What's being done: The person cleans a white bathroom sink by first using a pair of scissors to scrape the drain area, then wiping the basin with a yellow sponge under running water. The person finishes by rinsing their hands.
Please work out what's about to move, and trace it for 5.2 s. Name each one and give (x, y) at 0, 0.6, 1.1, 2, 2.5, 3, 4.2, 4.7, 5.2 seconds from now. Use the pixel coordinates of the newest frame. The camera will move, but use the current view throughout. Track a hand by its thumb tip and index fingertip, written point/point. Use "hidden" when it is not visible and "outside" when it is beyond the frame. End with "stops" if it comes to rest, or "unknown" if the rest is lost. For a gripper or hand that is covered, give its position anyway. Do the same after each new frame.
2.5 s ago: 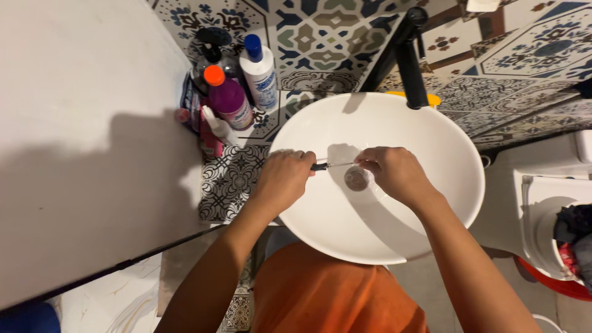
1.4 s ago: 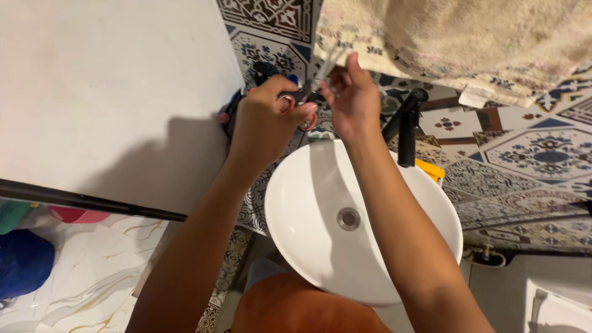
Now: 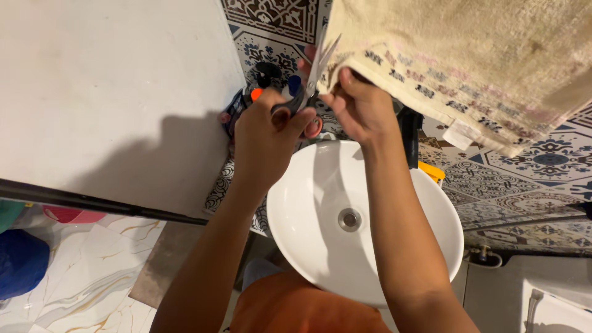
black and orange scissors: (308, 91) (335, 73) (338, 113) (242, 199) (239, 193) (234, 187) stops
cream patterned towel: (453, 60) (465, 71) (493, 69) (313, 74) stops
yellow scrubbing sponge with handle: (430, 172) (430, 172) (430, 172) (433, 181) (401, 238) (346, 235) (333, 240) (354, 222) (346, 200)
left hand: (312, 112)/(288, 117) (344, 92)/(318, 75) (336, 129)/(310, 133) (238, 203)/(234, 201) (255, 192)/(258, 184) (284, 197)/(289, 189) stops
right hand: (344, 62)/(327, 41) (345, 61)/(334, 58) (382, 32)/(369, 26) (425, 189)/(425, 172) (402, 256)/(422, 244) (341, 246)/(358, 238) (327, 244)/(351, 248) (333, 236)/(355, 237) (336, 208)/(350, 204)

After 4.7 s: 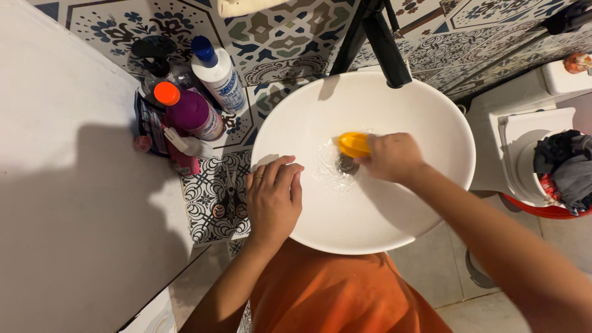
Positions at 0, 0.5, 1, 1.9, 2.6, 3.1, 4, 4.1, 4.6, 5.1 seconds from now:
yellow scrubbing sponge with handle: (361, 145) (342, 130) (386, 134) (312, 159) (296, 180) (348, 132) (350, 166) (354, 158) (370, 165) (387, 142)
left hand: (296, 175)/(296, 170) (294, 174)/(294, 166) (293, 175)/(291, 163) (292, 175)/(290, 160) (290, 175)/(283, 160) (291, 176)/(285, 162) (297, 180)/(292, 166) (298, 180)/(292, 167) (318, 184)/(313, 164) (343, 166)/(343, 159)
right hand: (351, 171)/(369, 158) (339, 144)/(348, 131) (389, 147)/(398, 135) (311, 175)/(325, 160) (292, 197)/(293, 184) (347, 153)/(354, 137) (349, 177)/(362, 166) (356, 177)/(367, 165) (372, 179)/(380, 165) (379, 157)/(390, 151)

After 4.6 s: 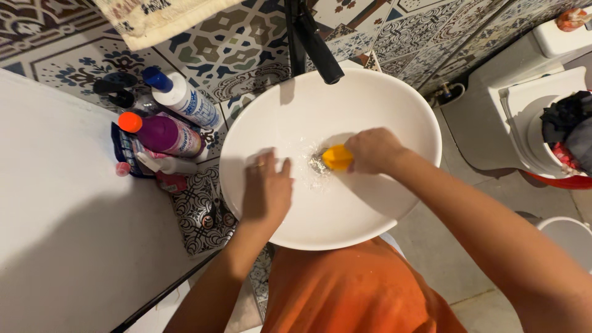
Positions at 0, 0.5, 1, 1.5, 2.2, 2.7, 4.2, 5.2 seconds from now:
yellow scrubbing sponge with handle: (341, 157) (351, 132) (351, 132) (353, 125) (353, 124) (331, 159) (339, 153) (275, 133)
round metal drain stopper: (319, 163) (328, 158) (333, 158) (328, 159) (327, 161) hidden (325, 159) (325, 159)
left hand: (291, 180)/(284, 161) (321, 162)/(320, 154) (326, 160)/(325, 160) (328, 164)/(326, 155) (327, 165)/(325, 158) (297, 180)/(296, 168) (265, 177)/(265, 173) (264, 180)/(263, 176)
right hand: (349, 171)/(356, 156) (354, 149)/(364, 141) (349, 147)/(360, 140) (347, 143)/(360, 134) (346, 142)/(359, 127) (329, 176)/(344, 165) (338, 170)/(352, 155) (274, 147)/(288, 139)

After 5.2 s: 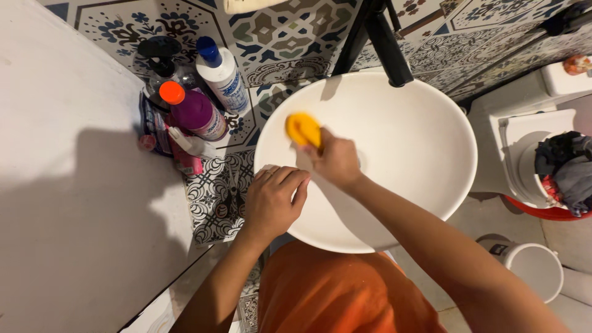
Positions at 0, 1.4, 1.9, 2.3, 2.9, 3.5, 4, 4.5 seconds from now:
yellow scrubbing sponge with handle: (306, 132) (301, 115) (376, 101) (319, 206) (393, 130) (401, 115) (428, 163) (292, 167)
left hand: (306, 181)/(304, 177) (290, 185)/(280, 155) (283, 185)/(272, 153) (288, 183)/(272, 152) (302, 183)/(291, 149) (311, 183)/(302, 151) (310, 183)/(299, 150) (290, 196)/(275, 155)
right hand: (305, 146)/(318, 139) (298, 131)/(305, 124) (339, 108)/(347, 111) (322, 214)/(330, 210) (401, 126)/(398, 118) (393, 121)/(393, 111) (444, 162)/(444, 156) (287, 172)/(296, 173)

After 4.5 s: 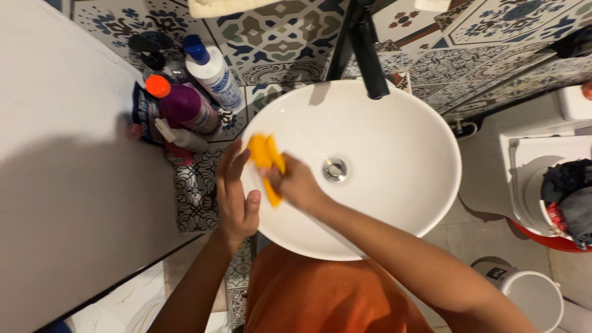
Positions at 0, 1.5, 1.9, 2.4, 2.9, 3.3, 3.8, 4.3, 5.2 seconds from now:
yellow scrubbing sponge with handle: (268, 165) (286, 211) (388, 180) (352, 175) (332, 127) (278, 193) (465, 49) (385, 64) (370, 79)
black faucet lever: (372, 30) (372, 30) (372, 30) (372, 30) (372, 30) (372, 30) (359, 20) (397, 3) (370, 6)
left hand: (253, 190)/(243, 149) (264, 192)/(256, 165) (271, 198)/(265, 170) (270, 205)/(264, 177) (269, 205)/(266, 177) (280, 175)/(278, 146) (365, 16)/(366, 47) (382, 12)/(375, 49) (289, 180)/(281, 177)
right hand: (262, 169)/(273, 171) (291, 217)/(307, 211) (380, 181)/(386, 178) (350, 184)/(363, 177) (337, 145)/(346, 133) (288, 203)/(292, 190) (437, 75)/(461, 54) (382, 80)/(375, 68) (345, 89)/(322, 105)

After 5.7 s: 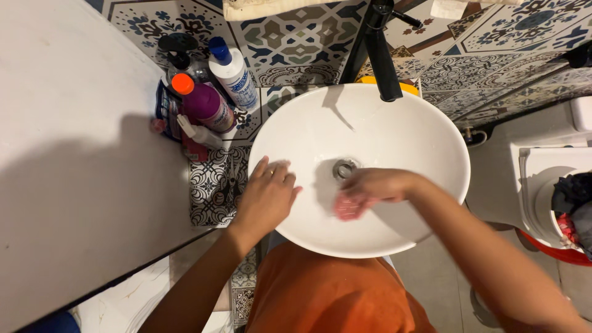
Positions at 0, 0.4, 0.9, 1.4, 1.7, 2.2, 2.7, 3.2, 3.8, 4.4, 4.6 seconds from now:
left hand: (299, 190)/(290, 178) (340, 205)/(330, 191) (404, 91)/(419, 110) (318, 119)/(322, 132) (344, 120)/(357, 130) (330, 162)/(309, 171) (299, 152)/(300, 146) (323, 185)/(319, 173) (343, 121)/(349, 134) (312, 185)/(283, 198) (305, 175)/(291, 176)
right hand: (348, 195)/(341, 204) (361, 100)/(358, 113) (421, 181)/(421, 180) (356, 108)/(350, 113) (396, 96)/(377, 105) (400, 123)/(399, 134) (334, 192)/(339, 200) (340, 179)/(346, 174) (365, 91)/(364, 100) (396, 108)/(398, 115) (364, 91)/(357, 104)

